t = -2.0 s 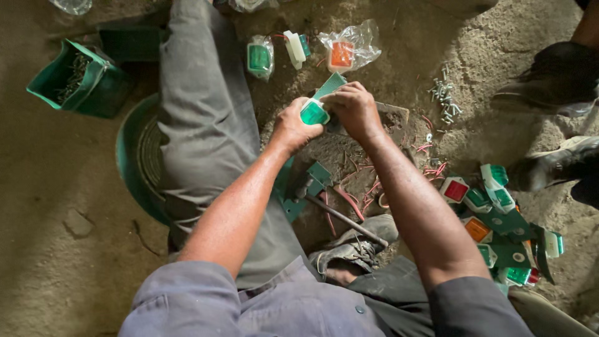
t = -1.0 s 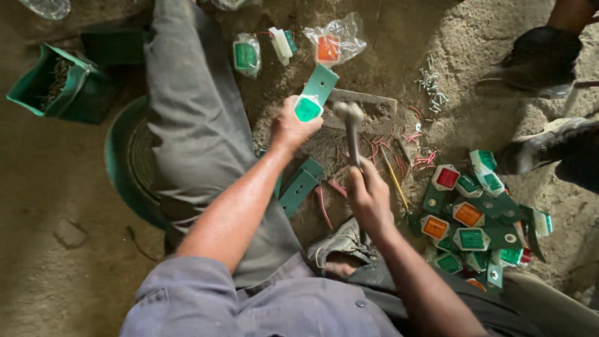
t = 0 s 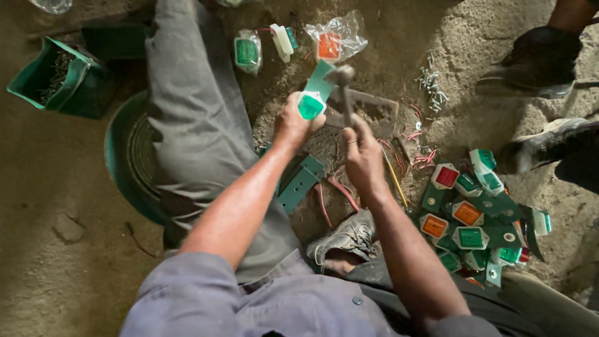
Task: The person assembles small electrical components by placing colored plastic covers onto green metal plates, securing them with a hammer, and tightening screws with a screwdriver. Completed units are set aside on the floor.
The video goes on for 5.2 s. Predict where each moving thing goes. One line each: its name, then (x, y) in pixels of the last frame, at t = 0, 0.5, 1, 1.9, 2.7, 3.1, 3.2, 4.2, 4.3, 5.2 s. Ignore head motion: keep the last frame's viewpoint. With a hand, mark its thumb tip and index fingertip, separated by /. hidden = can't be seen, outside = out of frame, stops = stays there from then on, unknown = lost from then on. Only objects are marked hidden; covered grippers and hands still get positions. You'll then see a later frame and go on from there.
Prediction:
green marker light on green plate: (315, 95) (317, 95) (320, 96) (317, 96) (318, 97) (319, 94) (317, 94) (319, 93) (324, 110) (322, 173)
hammer: (347, 110) (373, 92) (359, 81) (351, 76) (352, 122) (382, 116) (345, 115) (348, 176) (339, 186) hidden
orange marker light with white base: (328, 46) (328, 46) (328, 46) (328, 46) (328, 46) (328, 46) (328, 46) (328, 46) (328, 46) (358, 104)
clear plastic wrapper: (343, 36) (343, 36) (343, 36) (343, 36) (343, 36) (343, 36) (343, 36) (343, 36) (343, 36) (351, 46)
left hand: (323, 116)/(305, 98) (323, 117)/(306, 99) (324, 121)/(307, 100) (322, 121)/(309, 101) (325, 120)/(308, 100) (323, 119)/(306, 98) (323, 115)/(307, 99) (314, 119)/(300, 93) (309, 138)/(303, 112) (338, 64)/(343, 39)
right hand: (346, 132)/(349, 114) (362, 130)/(368, 110) (351, 113)/(350, 90) (351, 106)/(357, 76) (346, 139)/(355, 110) (355, 139)/(367, 117) (348, 135)/(357, 111) (352, 193)/(356, 180) (344, 201)/(349, 190) (337, 210)/(342, 194)

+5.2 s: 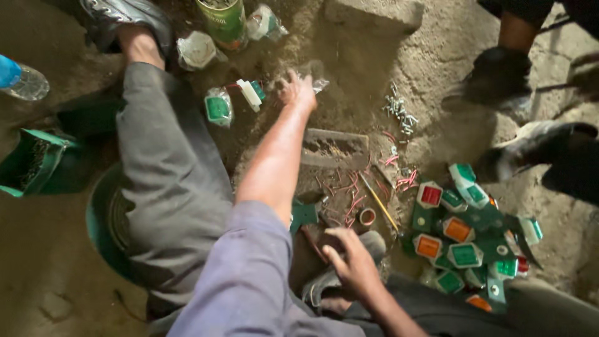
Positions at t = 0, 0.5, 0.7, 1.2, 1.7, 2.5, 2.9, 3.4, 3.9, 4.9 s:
orange marker light with white base: (314, 156) (334, 195) (346, 231) (348, 225) (373, 256) (361, 222) (328, 229) (324, 235) (324, 247) (251, 186)
clear plastic wrapper: (315, 85) (338, 191) (351, 227) (358, 223) (372, 255) hidden hidden hidden hidden hidden
left hand: (310, 99)/(310, 76) (320, 216)/(335, 186) (339, 252)/(338, 215) (320, 227)/(324, 205) (352, 247)/(350, 239) (312, 247)/(305, 245) (326, 242)/(326, 233) (314, 239)/(321, 233) (324, 233)/(322, 228) (250, 167)/(246, 164)
right hand: (326, 250)/(329, 232) (370, 215)/(375, 187) (349, 224)/(344, 205) (357, 218)/(343, 209) (368, 211)/(336, 210) (378, 205)/(352, 195) (333, 218)/(316, 213) (330, 219)/(312, 218) (322, 217)/(305, 224) (284, 201)/(279, 188)

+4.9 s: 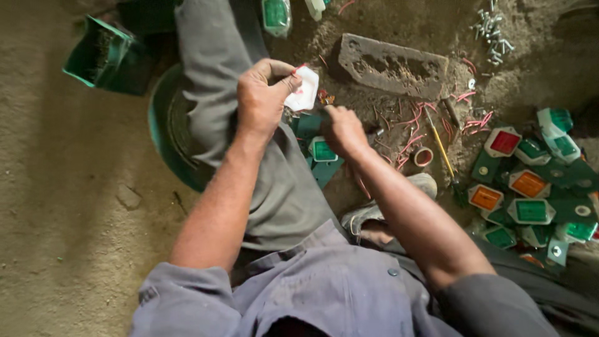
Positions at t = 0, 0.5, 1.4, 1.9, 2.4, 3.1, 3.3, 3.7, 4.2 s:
orange marker light with white base: (301, 90) (302, 120) hidden hidden (337, 129) (342, 140) (354, 141) (375, 136) (360, 118)
green plate with holes: (310, 125) (338, 106) (347, 105) (348, 104) (353, 106) (357, 121) (371, 129) (394, 118) (361, 143)
left hand: (301, 74)/(296, 70) (313, 95)/(312, 92) (345, 108)/(340, 108) (342, 114)/(335, 117) (345, 116)/(351, 107) (357, 126)/(362, 119) (361, 127)/(371, 107) (378, 155)/(384, 114) (365, 126)/(370, 97)
right hand: (329, 127)/(326, 113) (361, 103)/(364, 100) (372, 119)/(377, 116) (370, 124)/(376, 120) (360, 130)/(364, 122) (367, 123)/(372, 118) (387, 114)/(391, 112) (421, 88)/(416, 90) (379, 116)/(382, 111)

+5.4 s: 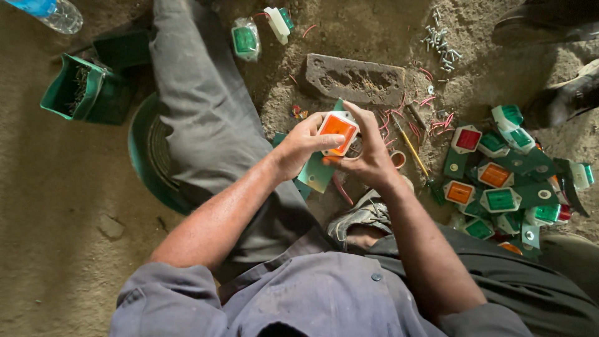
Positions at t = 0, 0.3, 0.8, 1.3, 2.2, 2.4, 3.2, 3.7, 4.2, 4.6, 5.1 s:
orange marker light with white base: (337, 134) (340, 135) (340, 133) (332, 125) (307, 97) (303, 95) stops
green plate with holes: (323, 164) (325, 163) (324, 164) (321, 151) (297, 119) (294, 118) (294, 120) (294, 122) (293, 125) (292, 125) (295, 119)
left hand: (340, 139)/(345, 119) (344, 142)/(345, 120) (346, 141)/(347, 121) (339, 127)/(341, 121) (313, 97)/(309, 89) (310, 94)/(303, 87) (314, 93)/(309, 89) stops
right hand: (325, 164)/(347, 102) (326, 160)/(354, 106) (325, 157)/(361, 105) (356, 148)/(373, 115) (370, 134)/(365, 128) (371, 139)/(367, 132) (320, 78)/(319, 69) (324, 82)/(319, 68) (302, 114)/(317, 73) (304, 111)/(318, 73) (345, 131)/(352, 124)

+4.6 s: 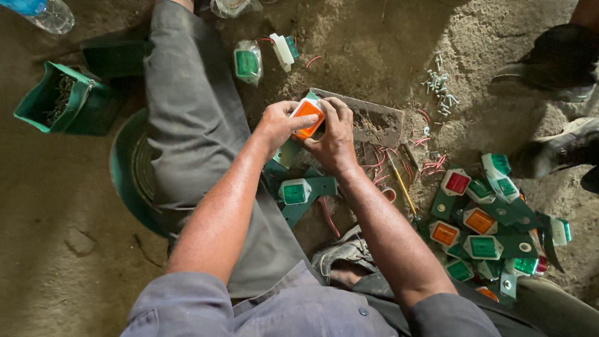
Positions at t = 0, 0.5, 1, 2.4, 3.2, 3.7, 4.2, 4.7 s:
hammer: hidden hidden (368, 199) (342, 113) (344, 192) (358, 218) stops
orange marker light with white base: (307, 119) (304, 117) (303, 114) (311, 115) (297, 95) (312, 117) (327, 140) (324, 136)
green plate with holes: (289, 148) (292, 142) (291, 138) (300, 140) (294, 118) (336, 125) (352, 114) (345, 113)
left hand: (313, 119)/(310, 112) (312, 119)/(308, 114) (313, 116)/(311, 112) (321, 119)/(314, 114) (303, 98)/(296, 86) (312, 120)/(308, 103) (323, 153)/(329, 130) (326, 141)/(325, 121)
right hand: (303, 135)/(321, 101) (340, 158)/(348, 152) (369, 207)/(371, 208) (352, 122)/(350, 106) (346, 202)/(348, 186) (355, 134)/(353, 126) (384, 136)/(370, 107) (325, 158)/(320, 159)

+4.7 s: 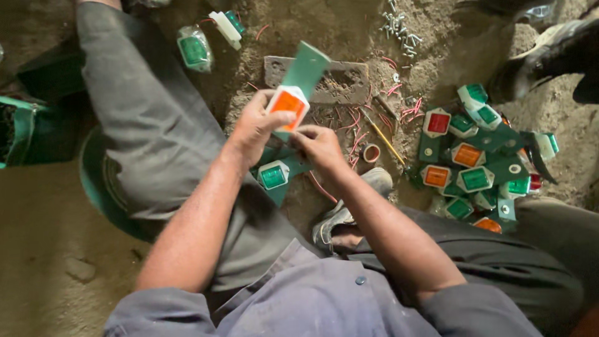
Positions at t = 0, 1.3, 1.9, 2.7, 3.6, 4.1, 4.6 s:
hammer: (348, 185) (348, 185) (348, 185) (348, 185) (348, 185) (348, 185) (333, 167)
orange marker light with white base: (286, 110) (262, 99) (261, 99) (260, 94) (265, 101) stops
green plate with holes: (301, 80) (279, 79) (278, 77) (270, 67) (274, 71) stops
left hand: (289, 113)/(285, 93) (274, 108)/(261, 86) (276, 110)/(262, 87) (270, 96)/(269, 85) (280, 107)/(274, 95) stops
right hand: (299, 133)/(295, 136) (290, 85)/(281, 81) (284, 109)/(279, 82) (292, 75)/(293, 64) (277, 90)/(273, 82) (279, 91)/(270, 77) (334, 177)/(340, 170)

